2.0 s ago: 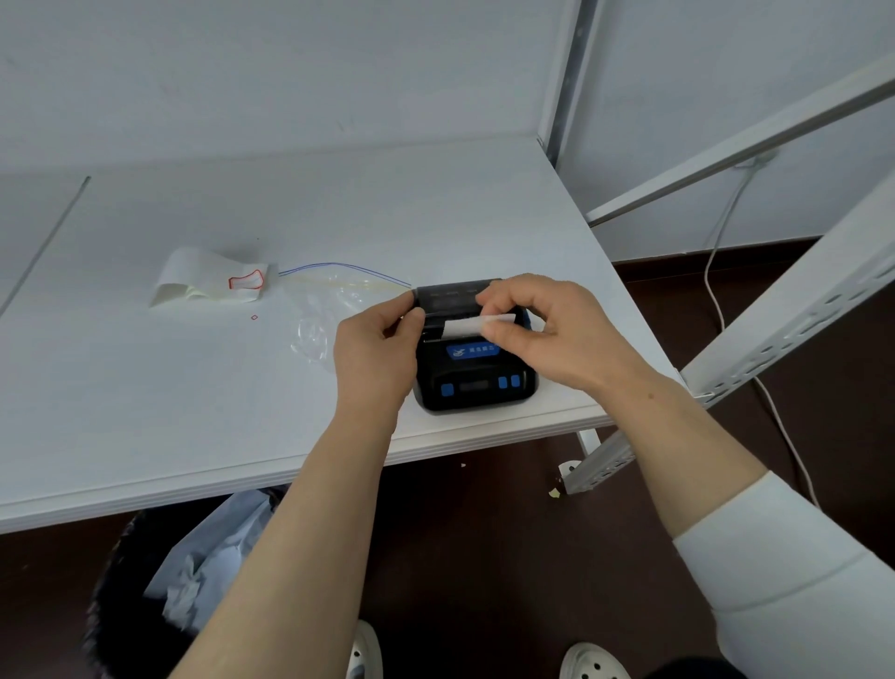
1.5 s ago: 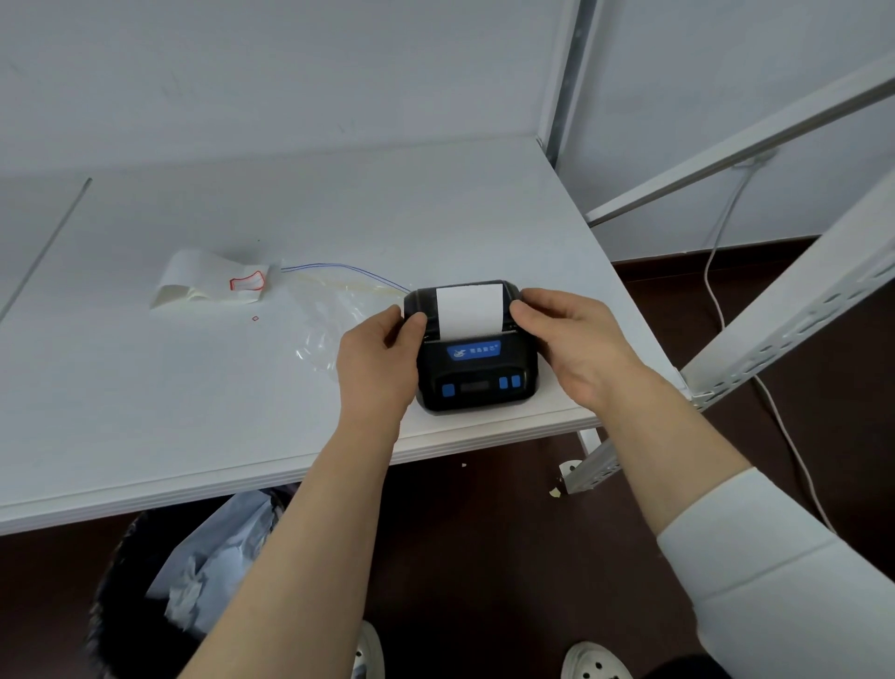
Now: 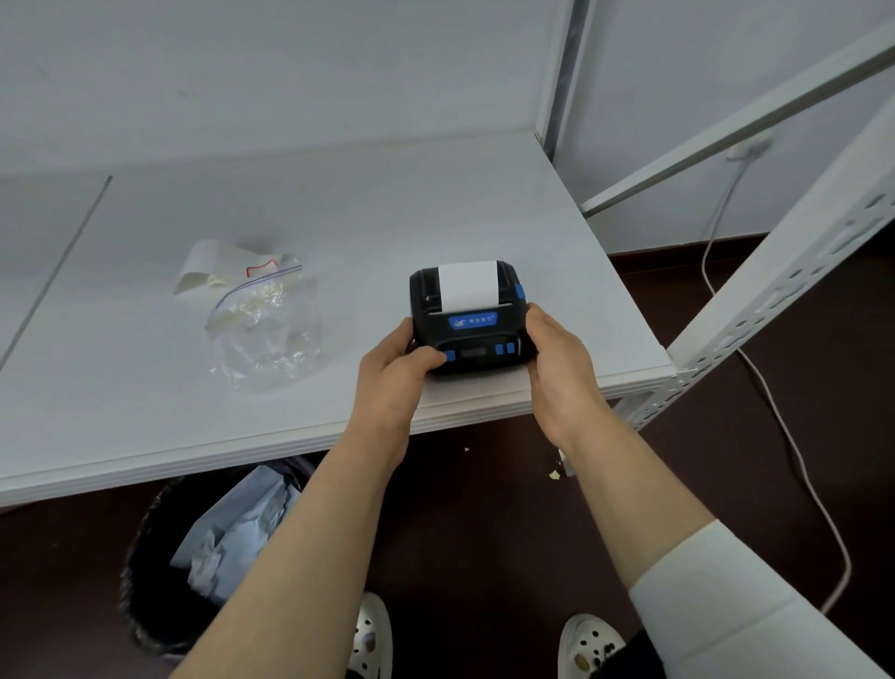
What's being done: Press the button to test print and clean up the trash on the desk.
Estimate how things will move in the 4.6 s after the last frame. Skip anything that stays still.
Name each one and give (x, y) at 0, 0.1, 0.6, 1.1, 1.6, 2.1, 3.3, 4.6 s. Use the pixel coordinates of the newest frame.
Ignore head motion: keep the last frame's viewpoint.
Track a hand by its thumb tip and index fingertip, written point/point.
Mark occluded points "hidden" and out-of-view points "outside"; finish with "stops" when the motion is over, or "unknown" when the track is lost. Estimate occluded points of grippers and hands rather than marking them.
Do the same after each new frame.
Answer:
right hand: (523, 313)/(490, 317) (524, 306)/(493, 306) (522, 302)/(513, 294) (523, 301)/(512, 292) (523, 304)/(513, 292) (520, 305)/(512, 292) (520, 306)/(513, 292) (523, 299)/(492, 295)

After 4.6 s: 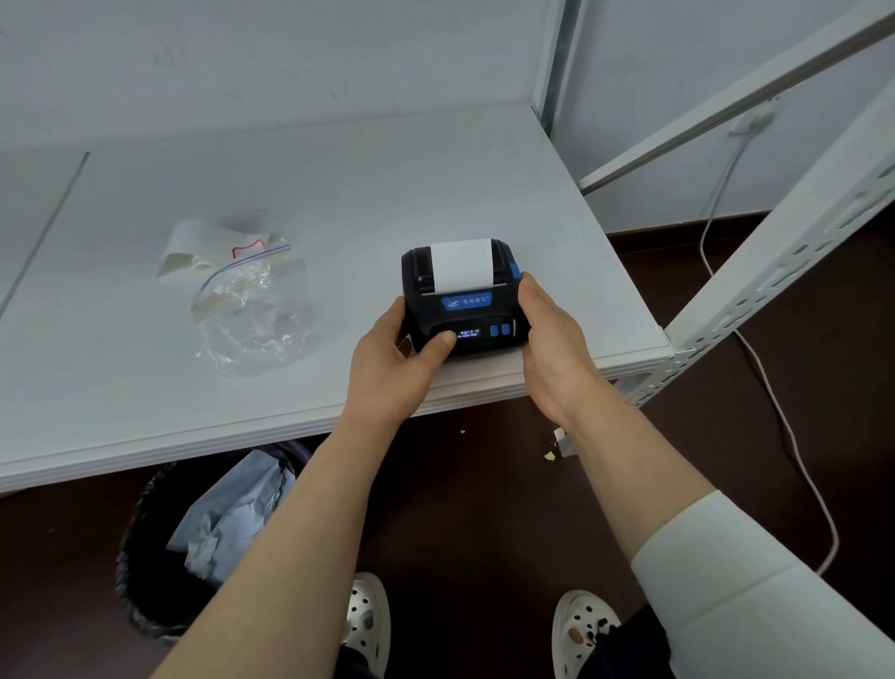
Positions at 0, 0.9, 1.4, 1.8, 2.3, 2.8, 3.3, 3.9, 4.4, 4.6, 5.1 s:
left hand: (452, 337)/(442, 304) (461, 358)/(434, 305) stops
right hand: (518, 279)/(486, 275) (505, 333)/(498, 277) (503, 334)/(498, 277) (502, 333)/(497, 290) (514, 344)/(490, 288) (516, 347)/(490, 281) (518, 349)/(490, 287) (517, 347)/(491, 289) (519, 348)/(490, 280) (520, 348)/(491, 290) (522, 349)/(491, 289)

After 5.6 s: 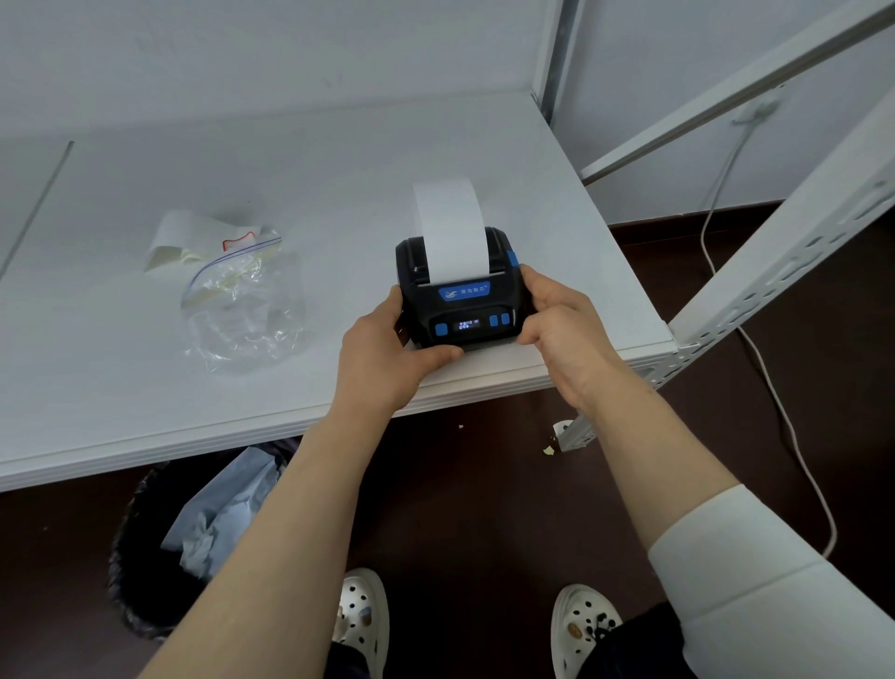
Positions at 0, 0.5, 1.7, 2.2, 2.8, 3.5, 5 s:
clear zip bag: (243, 304) (243, 304) (243, 304) (243, 304) (243, 304) (63, 309) (217, 569)
curled paper strip with red-edged sticker: (199, 238) (199, 238) (199, 238) (199, 238) (199, 238) (193, 241) (194, 523)
left hand: (462, 350)/(435, 293) (424, 311)/(393, 254) (382, 219)/(365, 181) (282, 285)/(282, 241) (227, 327)/(174, 295) (26, 298)/(1, 299) (133, 547)/(140, 553)
right hand: (522, 348)/(486, 272) (500, 265)/(503, 240) (516, 176)/(492, 142) (479, 223)/(445, 185) (257, 280)/(303, 236) (226, 240)/(240, 200) (201, 526)/(213, 490)

